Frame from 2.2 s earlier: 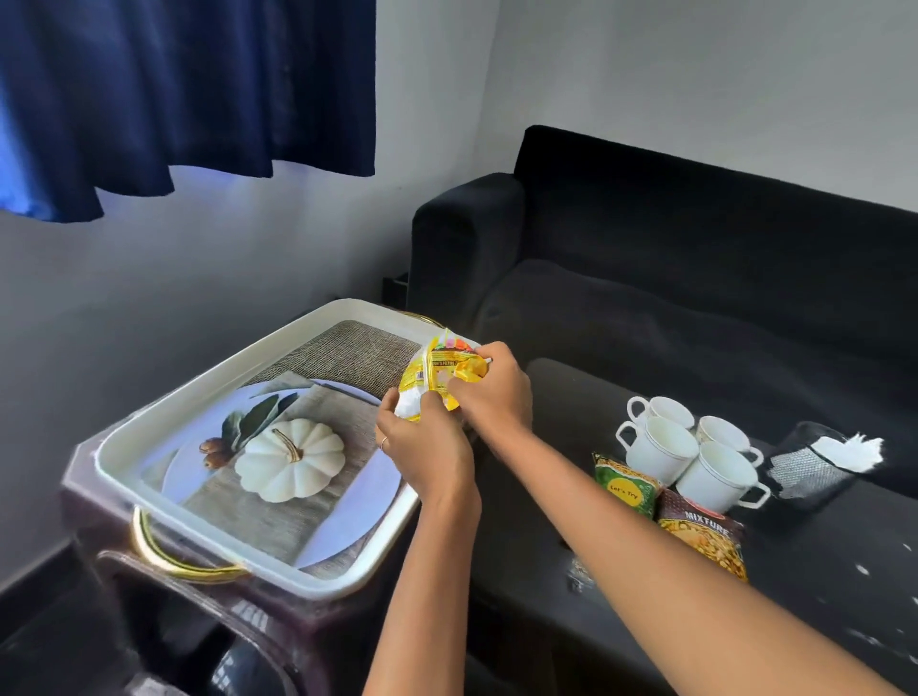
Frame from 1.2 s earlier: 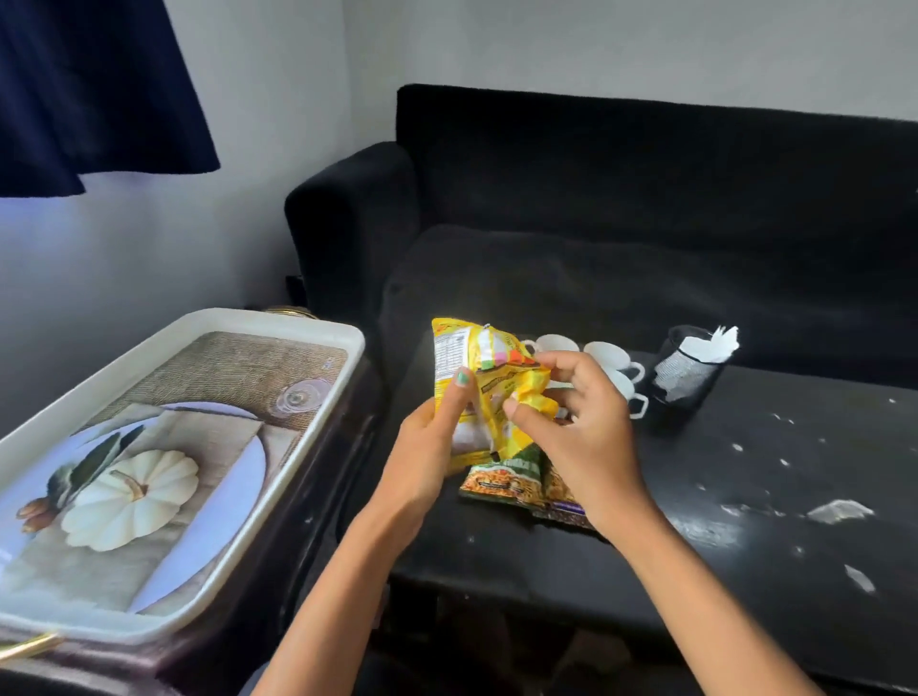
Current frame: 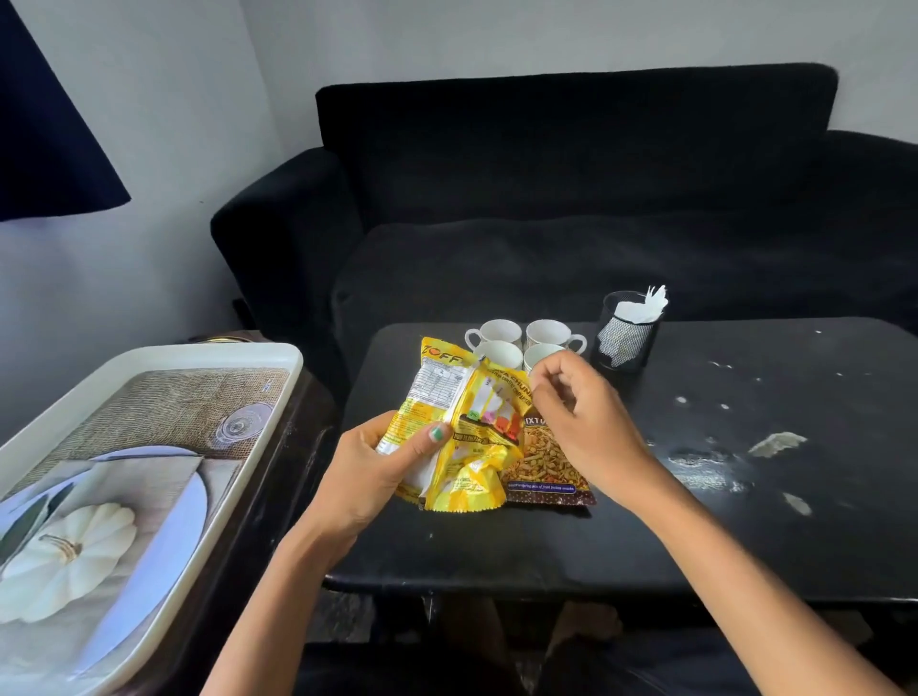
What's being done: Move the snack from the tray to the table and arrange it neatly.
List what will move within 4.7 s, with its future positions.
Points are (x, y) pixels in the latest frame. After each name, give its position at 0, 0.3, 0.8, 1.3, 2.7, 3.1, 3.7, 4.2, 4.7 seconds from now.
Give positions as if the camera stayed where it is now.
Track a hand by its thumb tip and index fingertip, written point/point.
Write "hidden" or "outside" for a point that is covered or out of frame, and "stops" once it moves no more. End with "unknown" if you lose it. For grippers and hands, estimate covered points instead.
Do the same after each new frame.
yellow Zoff soya chunks packet: (462, 426) (472, 427) (415, 396) (423, 394) (475, 402) (423, 413) (482, 442) (559, 431) (650, 428)
left hand: (442, 433)/(448, 427) (452, 433)/(458, 422) (417, 396)/(428, 392) (420, 391)/(433, 389) (483, 414)/(474, 394) (466, 397)/(471, 398) (446, 398)/(486, 416) (496, 361)/(514, 391) (575, 346)/(578, 368)
right hand: (530, 378)/(528, 389) (543, 365)/(540, 372) (468, 422)/(470, 424) (507, 401)/(504, 411) (495, 413)/(490, 397) (450, 478)/(422, 410) (495, 409)/(493, 394) (567, 418)/(564, 391) (653, 409)/(651, 401)

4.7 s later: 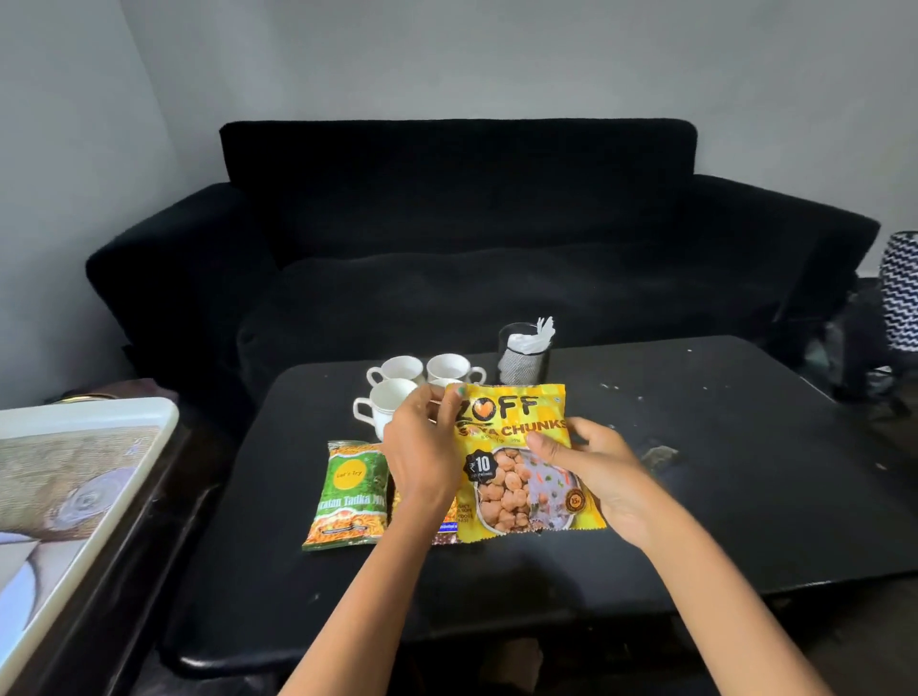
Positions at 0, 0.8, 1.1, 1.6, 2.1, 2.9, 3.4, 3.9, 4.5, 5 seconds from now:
yellow Zoff soya chunks packet: (522, 459) (564, 478) (559, 478) (529, 475) stops
left hand: (454, 383)/(459, 405) (495, 464)/(485, 432) (486, 487)/(452, 429) (481, 496)/(443, 433) (423, 465)/(396, 423) (408, 509)/(380, 436) (443, 514)/(422, 455) (441, 515)/(433, 486) (442, 523)/(432, 456) (443, 517)/(435, 469)
right hand: (521, 441)/(527, 432) (587, 453)/(606, 433) (548, 490)/(571, 438) (495, 508)/(545, 433) (425, 504)/(458, 434) (410, 513)/(439, 437) (460, 511)/(476, 479) (462, 494)/(476, 483) (453, 508)/(467, 465) (454, 511)/(474, 466)

